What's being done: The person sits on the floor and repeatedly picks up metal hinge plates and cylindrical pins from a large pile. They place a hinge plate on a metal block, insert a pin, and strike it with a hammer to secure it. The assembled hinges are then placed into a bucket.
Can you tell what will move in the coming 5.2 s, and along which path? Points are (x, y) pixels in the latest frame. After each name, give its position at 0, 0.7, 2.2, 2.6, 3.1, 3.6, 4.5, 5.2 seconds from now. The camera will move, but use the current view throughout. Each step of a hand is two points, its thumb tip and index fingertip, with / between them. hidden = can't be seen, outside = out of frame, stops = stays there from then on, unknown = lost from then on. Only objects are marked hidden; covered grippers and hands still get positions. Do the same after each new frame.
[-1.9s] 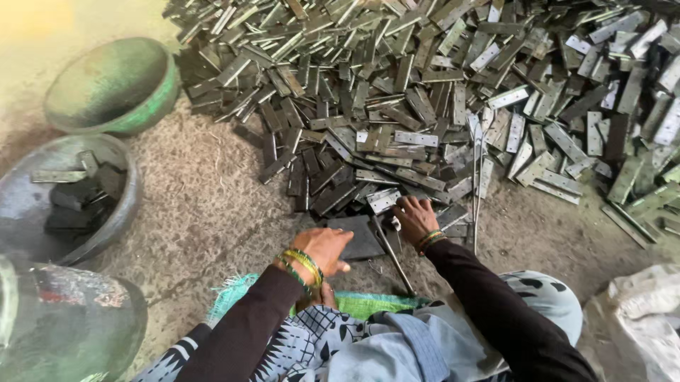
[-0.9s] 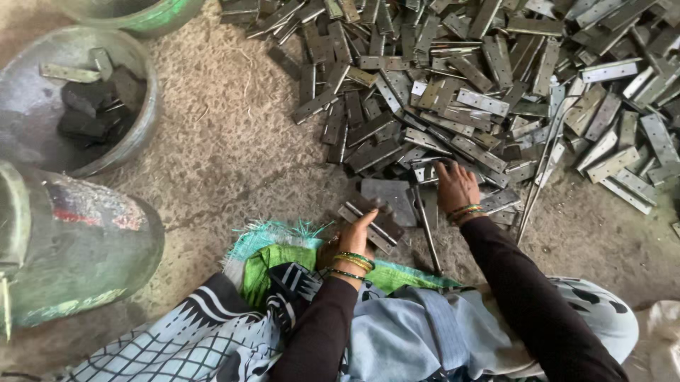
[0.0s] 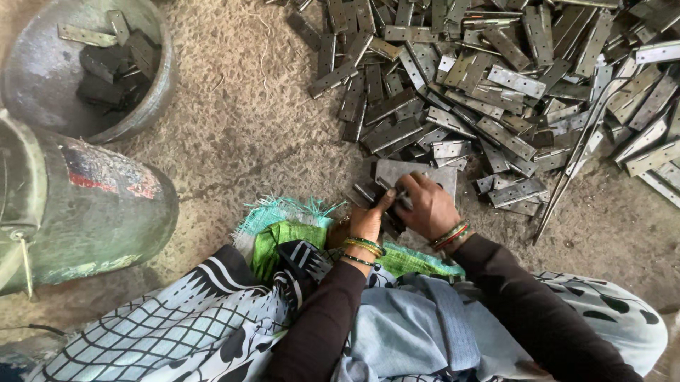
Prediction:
stack of metal hinges: (378, 202) (384, 192) (380, 200) (381, 193) (381, 201) (361, 210) (374, 192) (370, 195)
left hand: (390, 193)/(384, 184) (363, 179)/(384, 175) (391, 192)/(384, 188) (369, 183)/(383, 178) (379, 186)/(383, 183) (364, 188)/(369, 186) (377, 189)/(383, 179) (381, 188)/(379, 190)
right hand: (398, 202)/(403, 184) (413, 197)/(405, 180) (426, 184)/(422, 181) (411, 203)/(403, 192) (493, 147)/(498, 136) (413, 182)/(413, 180) (480, 159)/(496, 151) (396, 198)/(401, 178)

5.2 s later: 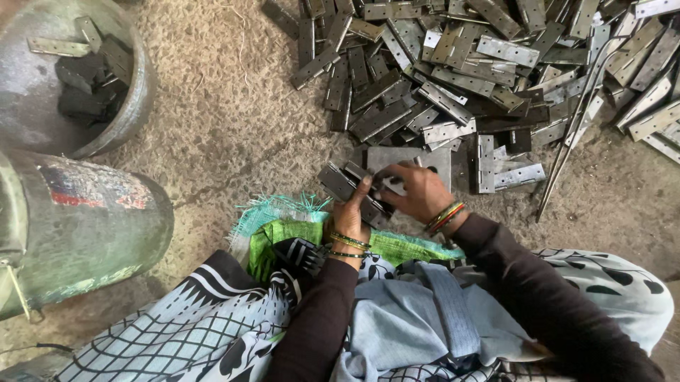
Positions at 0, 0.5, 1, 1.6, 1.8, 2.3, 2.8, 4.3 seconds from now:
stack of metal hinges: (355, 192) (365, 192) (367, 189) (374, 189) (372, 189) (373, 193) (357, 188) (371, 182)
left hand: (365, 184)/(365, 185) (356, 184)/(367, 177) (366, 184)/(368, 174) (373, 184)/(381, 178) (371, 185)/(378, 178) (364, 185)/(377, 184) (359, 183)/(365, 179) (382, 173)/(376, 162)
right hand: (380, 194)/(384, 173) (410, 167)/(405, 154) (487, 163)/(506, 142) (460, 139)/(452, 147) (417, 166)/(414, 164) (409, 178)/(410, 167) (433, 138)/(442, 121) (415, 156)/(420, 157)

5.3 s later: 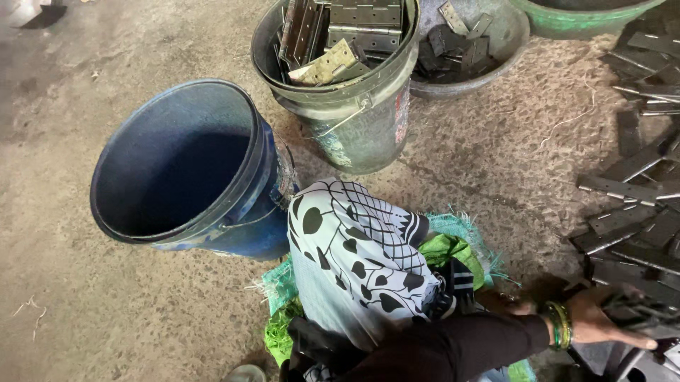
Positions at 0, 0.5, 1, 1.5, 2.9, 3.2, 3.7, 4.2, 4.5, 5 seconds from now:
steel striking rod: (627, 366) (632, 346) (602, 328) (643, 335) (548, 330) stops
stack of metal hinges: (643, 315) (590, 304) (585, 311) (579, 311) hidden (309, 22) hidden hidden hidden hidden
left hand: (622, 337)/(617, 308) (585, 324)/(598, 298) (580, 328)/(593, 307) (580, 327)/(597, 306) unknown
right hand: (545, 278)/(555, 268) (622, 353)/(632, 347) (608, 349)/(594, 354) (631, 362)/(605, 373) (594, 349)/(596, 347) (595, 354)/(601, 355) (587, 356)/(593, 346) outside outside outside

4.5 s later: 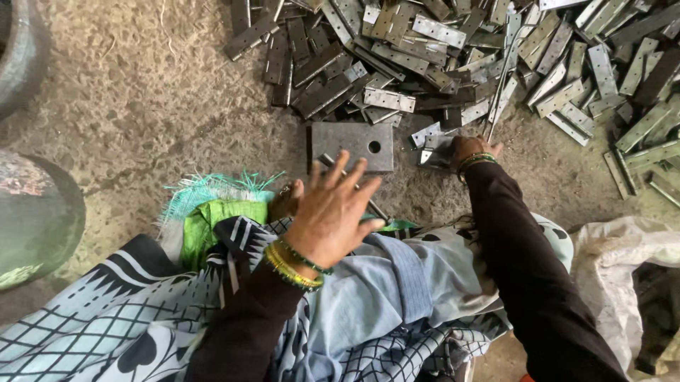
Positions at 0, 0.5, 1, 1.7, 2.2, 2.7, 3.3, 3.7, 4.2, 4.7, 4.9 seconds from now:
stack of metal hinges: (438, 156) (437, 157) (392, 139) (324, 174) (326, 169) (319, 165) (305, 172) (310, 166) (311, 175) (305, 167) (311, 164)
shiny steel hinge: (390, 100) (390, 100) (390, 100) (390, 100) (390, 100) (385, 94) (375, 92) (355, 136) (357, 141) hidden hidden
left hand: (371, 221)/(362, 174) (347, 174)/(348, 170) (351, 165)/(348, 160) (330, 156)/(329, 154) (314, 151)/(325, 155) (322, 185)/(325, 150) (303, 158)/(315, 151) (312, 166)/(316, 148) (310, 159)/(319, 155) (309, 178)/(307, 157) (320, 176)/(320, 155)
right hand: (458, 154)/(458, 138) (449, 172)/(451, 145) (402, 156)/(403, 145) (448, 151)/(468, 120) (414, 135)/(426, 125) (390, 112)/(393, 83) (394, 99)/(390, 89) (368, 147)/(366, 129) (370, 137)/(371, 129) (388, 114)/(374, 99) (402, 114)/(390, 92)

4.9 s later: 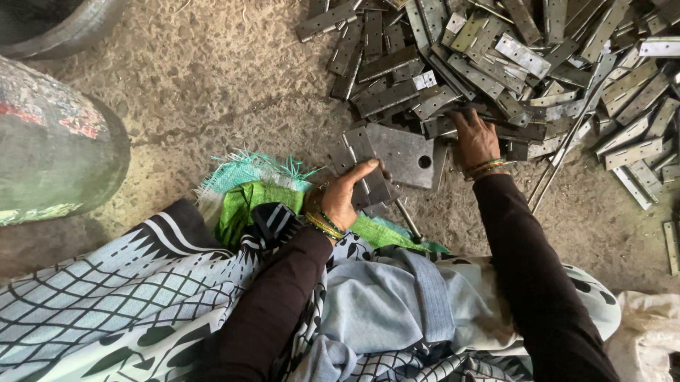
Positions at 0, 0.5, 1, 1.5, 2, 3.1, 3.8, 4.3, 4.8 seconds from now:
dark steel hinge: hidden hidden hidden hidden hidden (516, 119) (470, 128) stops
left hand: (367, 183)/(372, 162) (360, 185)/(366, 159) (358, 192)/(370, 161) (357, 195)/(366, 161) (363, 200)/(366, 166) (351, 194)/(367, 162) (349, 191)/(367, 157) (361, 182)/(365, 160) (354, 192)/(366, 164)
right hand: (460, 136)/(453, 112) (457, 136)/(455, 113) (458, 138)/(459, 117) (453, 141)/(441, 146) (420, 152)/(413, 166) (470, 132)/(485, 140) (416, 171)/(427, 146) (430, 142)/(430, 143) (422, 143)/(416, 158)

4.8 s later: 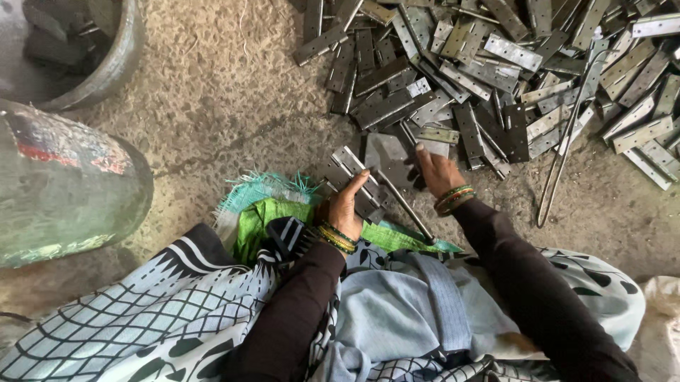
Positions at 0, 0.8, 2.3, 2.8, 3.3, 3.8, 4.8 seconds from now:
dark steel hinge: (467, 133) (464, 125) (476, 124) (426, 129) hidden hidden hidden
left hand: (359, 208)/(367, 181) (353, 188)/(352, 182) (352, 201)/(348, 178) (348, 182)/(362, 179) (364, 189)/(369, 181) (361, 184)/(363, 173) (349, 183)/(359, 175)
right hand: (419, 154)/(417, 169) (447, 155)/(467, 138) (460, 152)/(476, 141) (449, 131)/(450, 130) (477, 155)/(496, 145) (468, 128)/(475, 95) (375, 183)/(369, 152)

